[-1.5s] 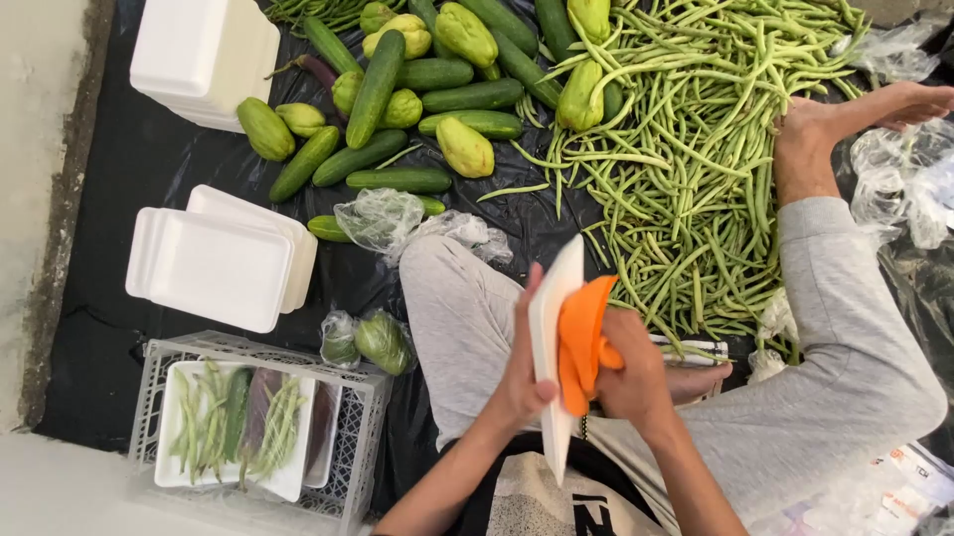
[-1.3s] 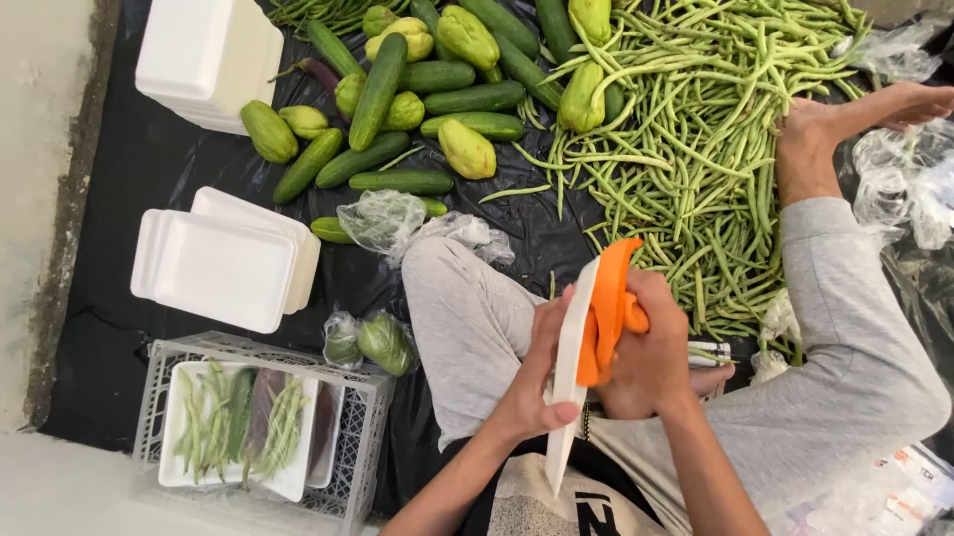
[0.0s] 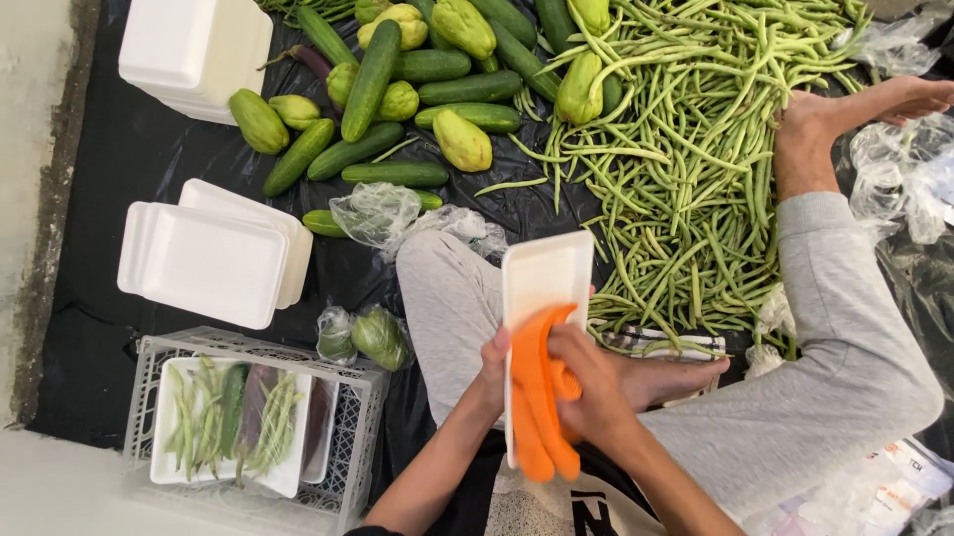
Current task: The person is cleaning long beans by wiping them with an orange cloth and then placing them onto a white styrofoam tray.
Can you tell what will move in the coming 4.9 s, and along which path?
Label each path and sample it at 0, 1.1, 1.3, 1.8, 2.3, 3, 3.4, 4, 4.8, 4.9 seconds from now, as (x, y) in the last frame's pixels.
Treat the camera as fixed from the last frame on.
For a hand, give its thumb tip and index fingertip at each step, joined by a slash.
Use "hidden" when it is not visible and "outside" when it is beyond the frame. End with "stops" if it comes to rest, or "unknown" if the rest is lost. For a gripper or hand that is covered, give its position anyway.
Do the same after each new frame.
white styrofoam tray: (543, 328) (529, 317) (541, 340) (569, 339) (528, 323) (513, 307) (570, 376) (534, 310) (528, 342) (523, 329)
orange cloth: (540, 390) (560, 386) (564, 351) (618, 293) (546, 374) (544, 369) (594, 330) (545, 399) (566, 341) (556, 358)
left hand: (509, 333)/(562, 294) (487, 293)/(555, 263) (542, 329)/(558, 247) (593, 371)/(574, 264) (526, 319)/(515, 232) (494, 296)/(481, 236) (575, 353)/(581, 291) (510, 334)/(510, 265) (471, 348)/(520, 306) (471, 352)/(505, 296)
right hand: (531, 382)/(537, 354) (575, 398)/(554, 365) (576, 364)/(556, 332) (577, 291)/(591, 279) (529, 405)/(527, 386) (533, 349)/(536, 338) (595, 301)/(603, 291) (540, 384)/(536, 350) (557, 325)/(547, 316) (548, 353)/(540, 343)

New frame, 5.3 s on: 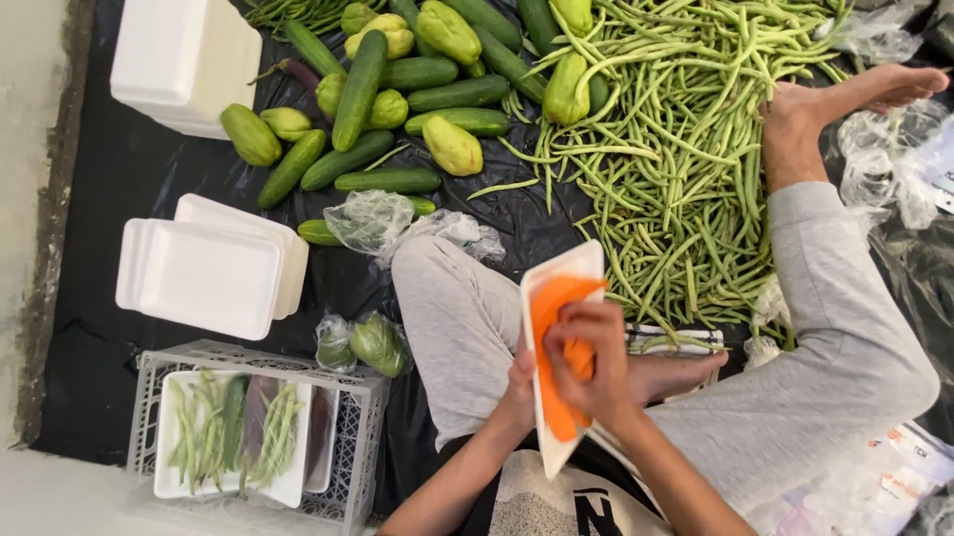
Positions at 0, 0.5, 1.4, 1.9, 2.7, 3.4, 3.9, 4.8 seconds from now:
white styrofoam tray: (560, 354) (564, 329) (530, 251) (555, 234) (542, 248) (543, 237) stops
orange cloth: (562, 351) (590, 318) (602, 391) stops
left hand: (502, 341)/(547, 322) (536, 305)/(540, 284) (487, 260)/(465, 243) (494, 223)/(490, 206) (504, 215)/(486, 211) (496, 211)/(485, 203) (512, 229)/(501, 230) (513, 226)/(501, 228)
right hand: (547, 336)/(555, 331) (578, 295)/(574, 292) (572, 288)/(592, 254) (591, 267)/(608, 252) (584, 285)/(577, 284) (588, 285)/(580, 300) (591, 279)/(591, 290) (636, 203)/(661, 177)

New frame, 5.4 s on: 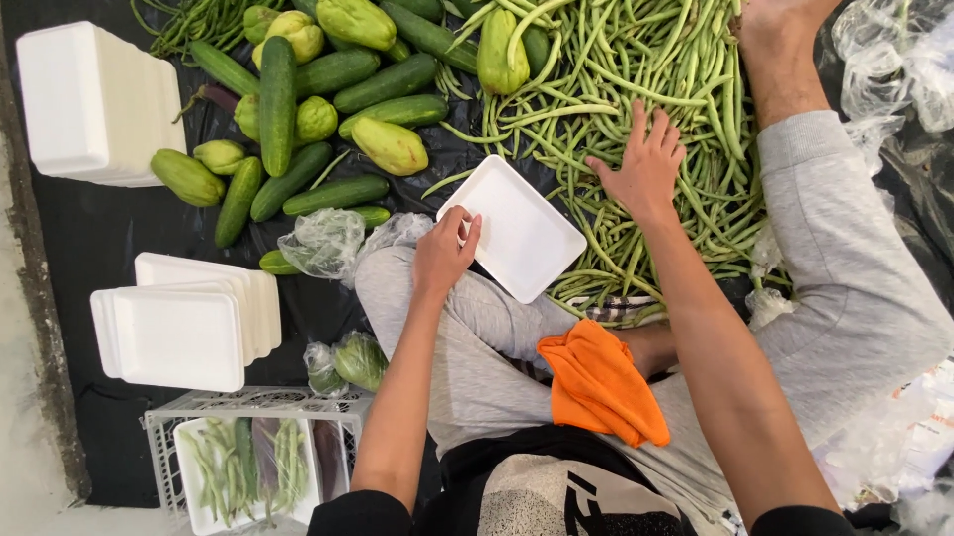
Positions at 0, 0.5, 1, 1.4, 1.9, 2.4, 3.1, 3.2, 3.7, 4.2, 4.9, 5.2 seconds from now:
bunch of long green beans: hidden hidden hidden (655, 129) (691, 108) (640, 183) (637, 168) (633, 165) (660, 166) (627, 136) (654, 142) (695, 149)
right hand: (587, 158)/(639, 103) (593, 154)/(639, 90) (603, 151)/(625, 117) (635, 143)/(649, 120) (672, 128)/(681, 95) (656, 202)/(653, 155) (599, 198)/(653, 162) (599, 197)/(650, 160) (637, 183)/(657, 162) (636, 152)/(645, 142) (660, 158)/(673, 163) (688, 173)/(689, 160)

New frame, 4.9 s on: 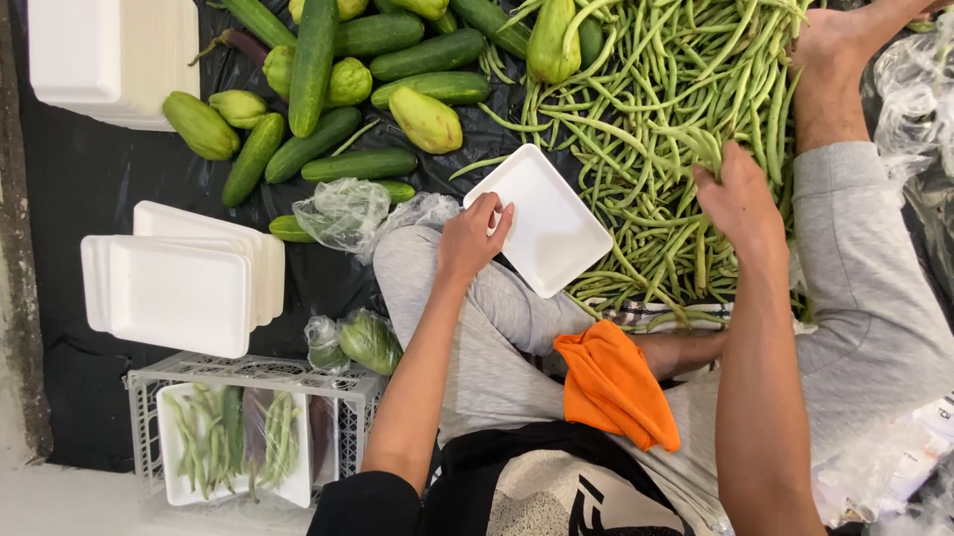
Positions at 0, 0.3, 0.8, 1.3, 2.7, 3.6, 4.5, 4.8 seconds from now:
bunch of long green beans: (698, 149) (742, 161) (647, 184) (632, 134) (743, 171) (671, 122) (662, 167) (715, 181)
right hand: (701, 166)/(713, 173) (731, 185)/(733, 172) (635, 214)/(645, 183) (638, 159)/(637, 148) (731, 143)/(720, 165) (657, 136)/(682, 130) (652, 180)/(673, 171) (692, 185)/(696, 190)

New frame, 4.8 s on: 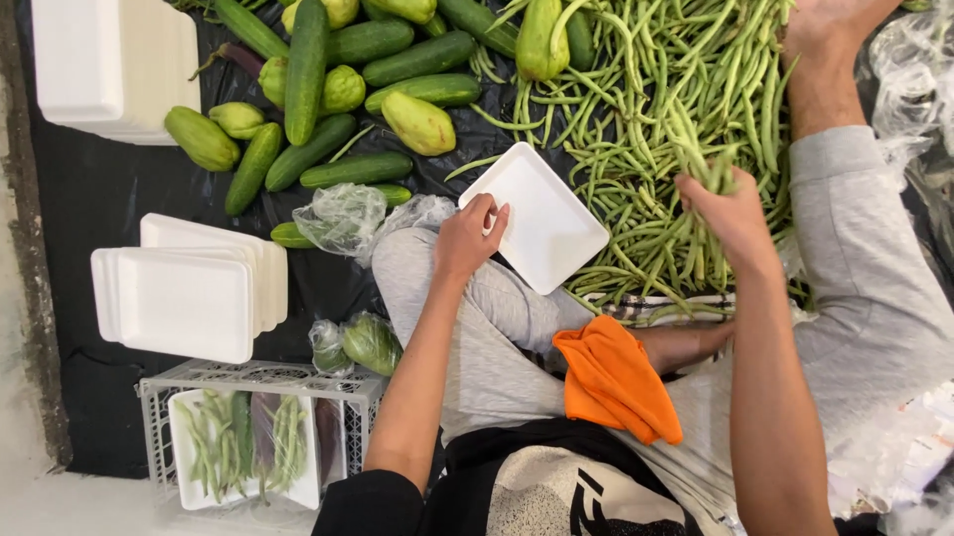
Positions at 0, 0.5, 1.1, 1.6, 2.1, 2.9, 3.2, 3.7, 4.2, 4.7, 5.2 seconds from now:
orange cloth: (614, 380) (614, 380) (614, 380) (614, 380) (636, 393) (574, 371) (580, 377) (551, 383) (586, 413) (544, 326) (551, 312)
bunch of long green beans: (704, 176) (677, 206) (650, 216) (697, 277) (700, 300) (647, 315) (629, 300) (652, 323) (666, 325) (798, 322) (654, 333)
left hand: (505, 210)/(490, 219) (507, 210)/(490, 221) (508, 212)/(491, 222) (516, 221)/(504, 234) (629, 393)/(605, 353) (506, 326)/(552, 342) (601, 352)/(565, 309) (534, 320)/(550, 352) (582, 355)/(594, 382) (507, 316)/(504, 309) (525, 332)/(520, 329)
right hand: (682, 181)/(685, 185) (660, 218)/(668, 217) (672, 243)/(670, 209) (693, 253)/(703, 244) (683, 288)/(689, 275) (597, 311)/(614, 318) (600, 314)/(610, 304) (604, 327)/(615, 316) (606, 331)/(630, 307) (758, 311)/(776, 284) (602, 342)/(620, 329)

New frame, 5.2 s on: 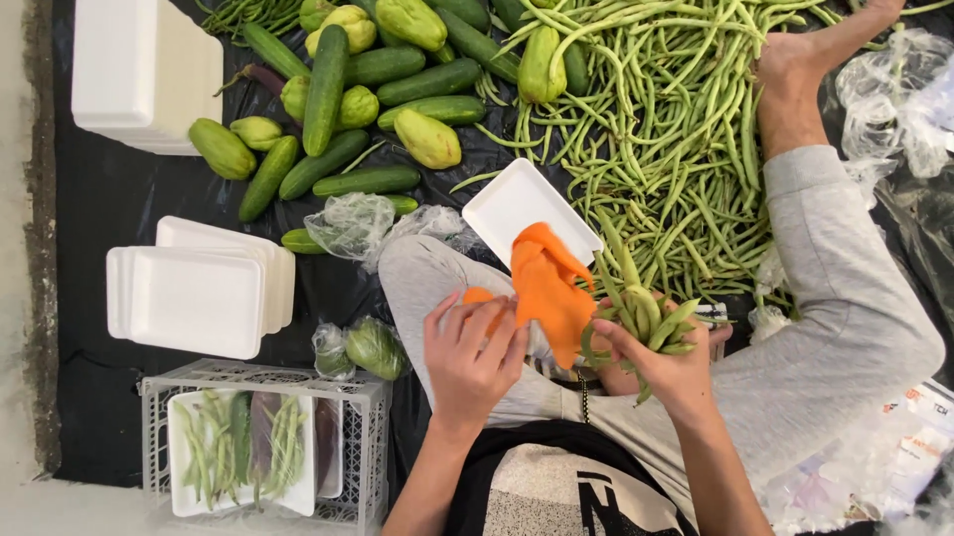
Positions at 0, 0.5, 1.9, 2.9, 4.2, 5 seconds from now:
orange cloth: (547, 290) (502, 302) (589, 373) (582, 362) (580, 351) (579, 381)
bunch of long green beans: (641, 316) (641, 320) (755, 278) (654, 303) (630, 331) (833, 287)
left hand: (523, 308)/(519, 304) (443, 301)/(478, 317) (572, 386)/(589, 347) (579, 377)/(591, 339) (585, 375)/(582, 324) (565, 395)/(578, 357)
right hand: (594, 324)/(610, 313) (593, 332)/(608, 305) (712, 263)/(733, 240) (613, 316)/(634, 286) (577, 346)/(600, 322) (825, 250)/(829, 244)

